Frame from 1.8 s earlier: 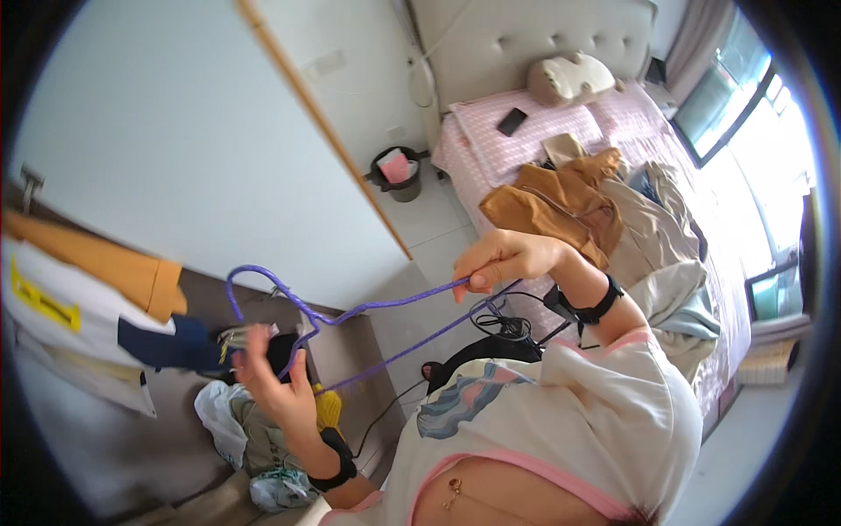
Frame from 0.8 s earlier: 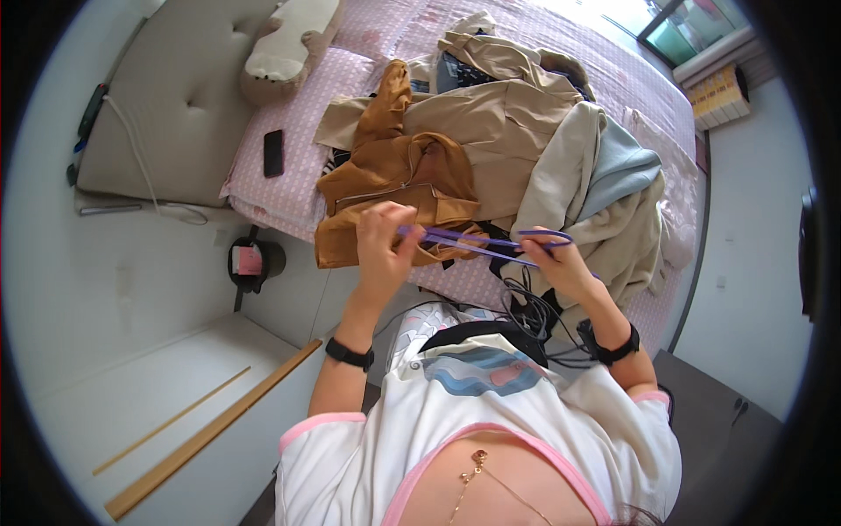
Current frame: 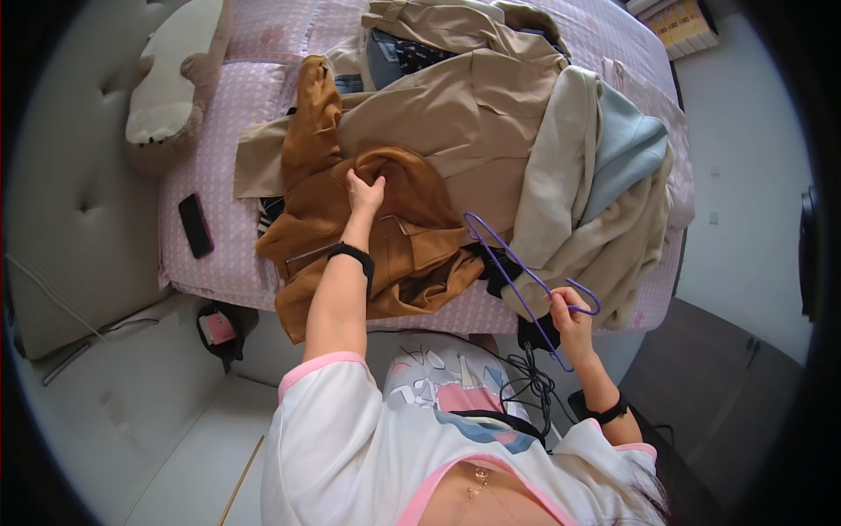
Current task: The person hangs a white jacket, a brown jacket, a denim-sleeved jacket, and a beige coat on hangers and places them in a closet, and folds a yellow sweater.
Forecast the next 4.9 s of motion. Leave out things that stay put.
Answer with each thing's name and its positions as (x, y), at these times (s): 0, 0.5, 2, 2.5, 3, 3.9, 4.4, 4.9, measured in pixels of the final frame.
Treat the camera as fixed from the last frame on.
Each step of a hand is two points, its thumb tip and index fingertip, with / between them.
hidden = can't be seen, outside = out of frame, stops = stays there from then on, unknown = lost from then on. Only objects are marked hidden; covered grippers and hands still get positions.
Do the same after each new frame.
purple hanger: (526, 279) (496, 276) (535, 449) outside hidden (243, 427) (331, 469) outside
brown zip jacket: (374, 230) (373, 244) (367, 445) outside outside (317, 434) (419, 454) (406, 521)
left hand: (383, 177)/(349, 168) (381, 204)/(359, 185) (242, 495)/(147, 449) (208, 506)/outside (448, 426)/(403, 427) (441, 430)/(415, 420) (314, 464)/(281, 468) outside
right hand: (555, 295)/(547, 299) (531, 300)/(529, 300) (594, 428)/(528, 429) unknown

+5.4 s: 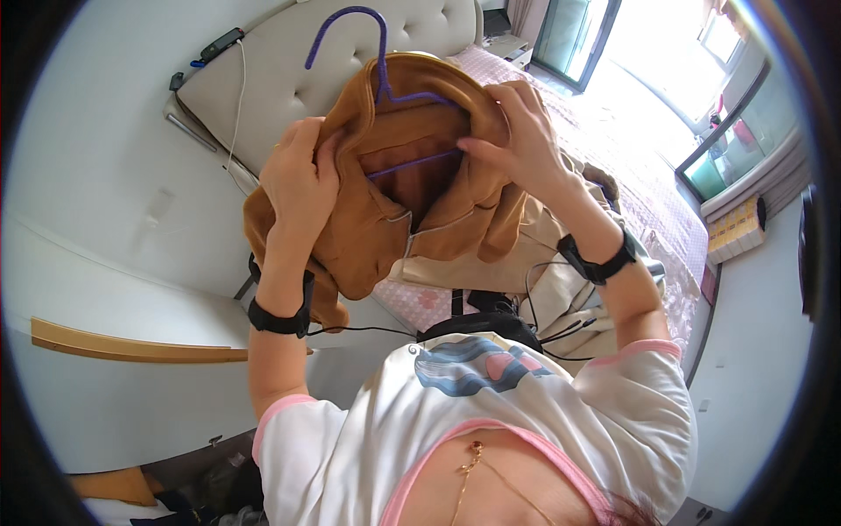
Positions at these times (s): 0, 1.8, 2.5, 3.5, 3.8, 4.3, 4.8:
purple hanger: (392, 100) (368, 51) hidden hidden hidden hidden (348, 71)
brown zip jacket: (401, 197) (407, 186) (427, 169) (461, 150) (453, 150) (435, 148) (432, 203)
left hand: (329, 136)/(325, 126) (372, 238)/(351, 217) (294, 159)/(256, 159) (355, 202)/(349, 187) (364, 204)/(361, 200) (336, 183)/(325, 180) (314, 165)/(289, 135)
right hand: (474, 134)/(490, 93) (438, 67)/(457, 57) (493, 18)/(518, 21) outside outside outside (435, 83)/(475, 70)

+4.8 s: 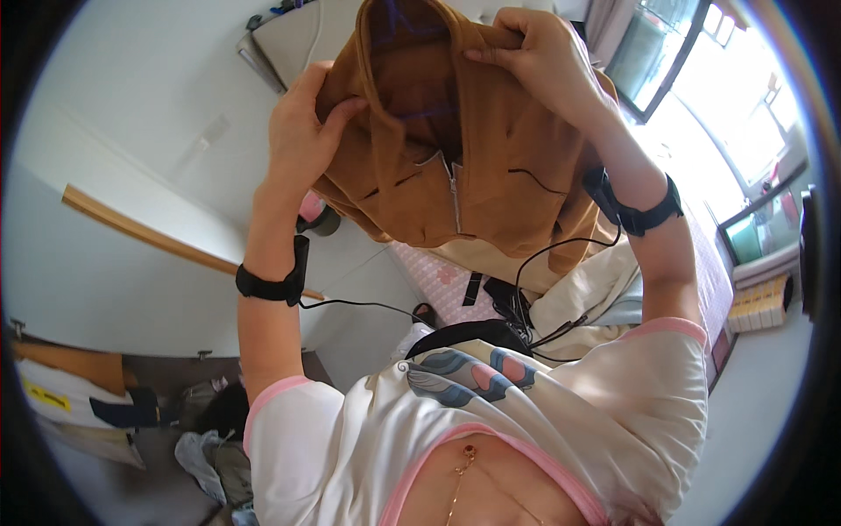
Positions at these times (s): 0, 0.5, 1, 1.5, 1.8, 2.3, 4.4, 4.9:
purple hanger: (401, 26) (227, 179) (120, 368) (83, 405) hidden hidden hidden hidden
brown zip jacket: (453, 151) (326, 240) (237, 361) (184, 401) (130, 386) (76, 383) (73, 397) (73, 397)
left hand: (358, 99)/(343, 70) (189, 250)/(177, 238) (124, 412)/(115, 408) (99, 456)/(89, 455) unknown
right hand: (474, 49)/(511, 44) (439, 179)/(449, 160) (214, 415)/(204, 401) (128, 431)/(125, 431) (58, 397)/(56, 400) unknown

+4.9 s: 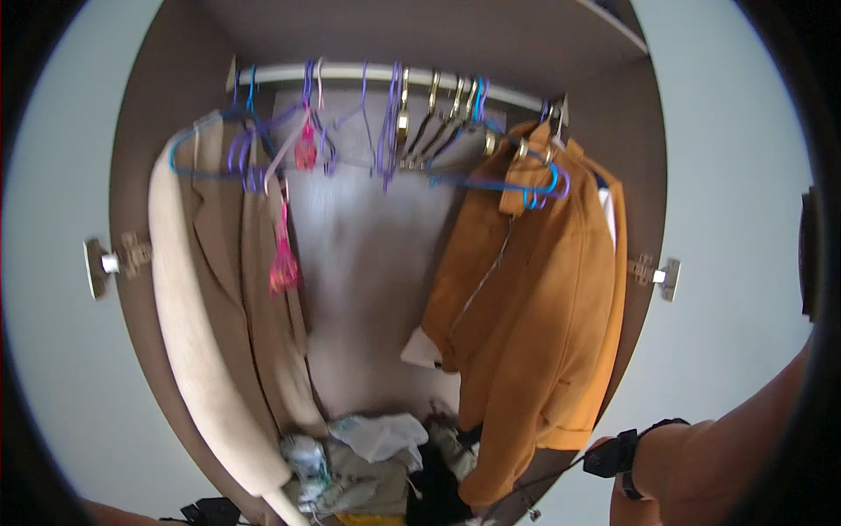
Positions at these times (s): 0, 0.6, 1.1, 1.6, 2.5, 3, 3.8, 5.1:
white plastic bag with green print: (305, 467) (305, 467) (305, 467) (305, 467) (314, 460) (315, 462) (326, 418) (334, 451)

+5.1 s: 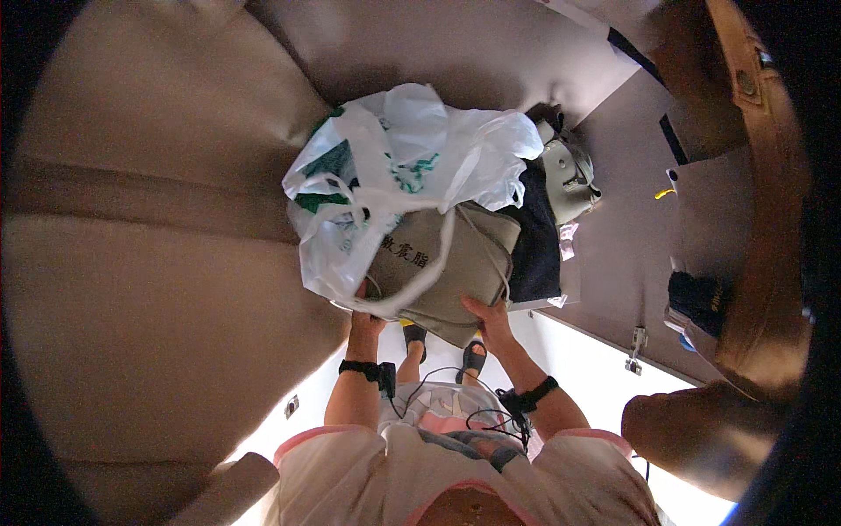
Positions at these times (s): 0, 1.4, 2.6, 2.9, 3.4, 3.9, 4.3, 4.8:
white plastic bag with green print: (368, 184) (368, 184) (472, 254) (467, 297) (448, 290) (338, 187) (347, 192) (331, 204)
beige heating pad with cord: (440, 263) (343, 205) (359, 206) stops
yellow knit sweater: (406, 322) (406, 322) (406, 322) (406, 322) (406, 322) (406, 322) (440, 277) (470, 278)
left hand: (354, 276)/(377, 268) (323, 259)/(307, 238) (421, 221)/(414, 216) (435, 279)/(431, 263) (386, 245)/(390, 237) (376, 229)/(341, 176) (384, 258)/(347, 212) (392, 288)/(345, 245)
right hand: (467, 301)/(472, 287) (441, 329)/(434, 311) (466, 311)/(484, 274) (543, 322)/(511, 288) (514, 280)/(528, 256) (393, 271)/(418, 234) (441, 267)/(466, 240) (482, 266)/(479, 252)

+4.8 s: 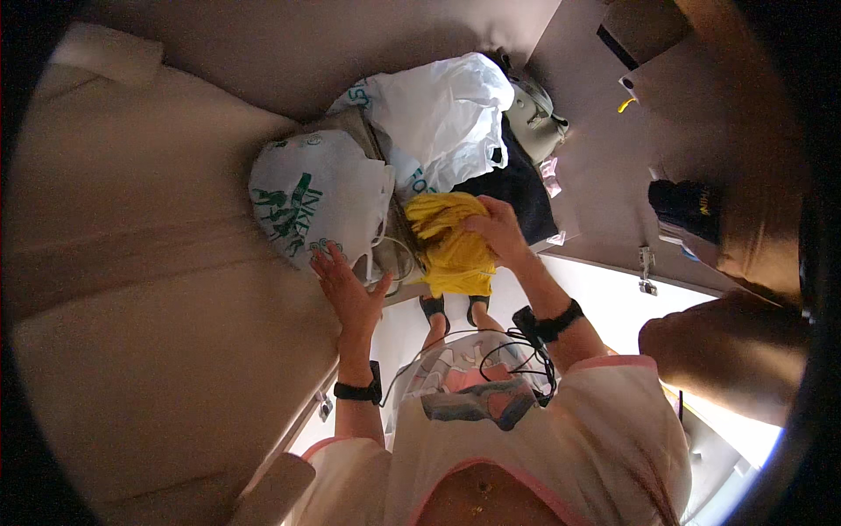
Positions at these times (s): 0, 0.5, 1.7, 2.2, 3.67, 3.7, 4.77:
yellow knit sweater: (453, 241) (569, 352) outside hidden hidden hidden outside
left hand: (386, 271)/(330, 243) (441, 266)/(397, 213) (388, 302)/(361, 241) (470, 294)/(468, 244) (356, 311)/(328, 268) (343, 304)/(323, 270) (463, 380)/(473, 319)
right hand: (462, 226)/(456, 214) (587, 304)/(571, 203) (641, 385)/(644, 201) (568, 471)/(545, 350) (349, 379)/(325, 328) (356, 375)/(339, 323) (637, 486)/(650, 462)

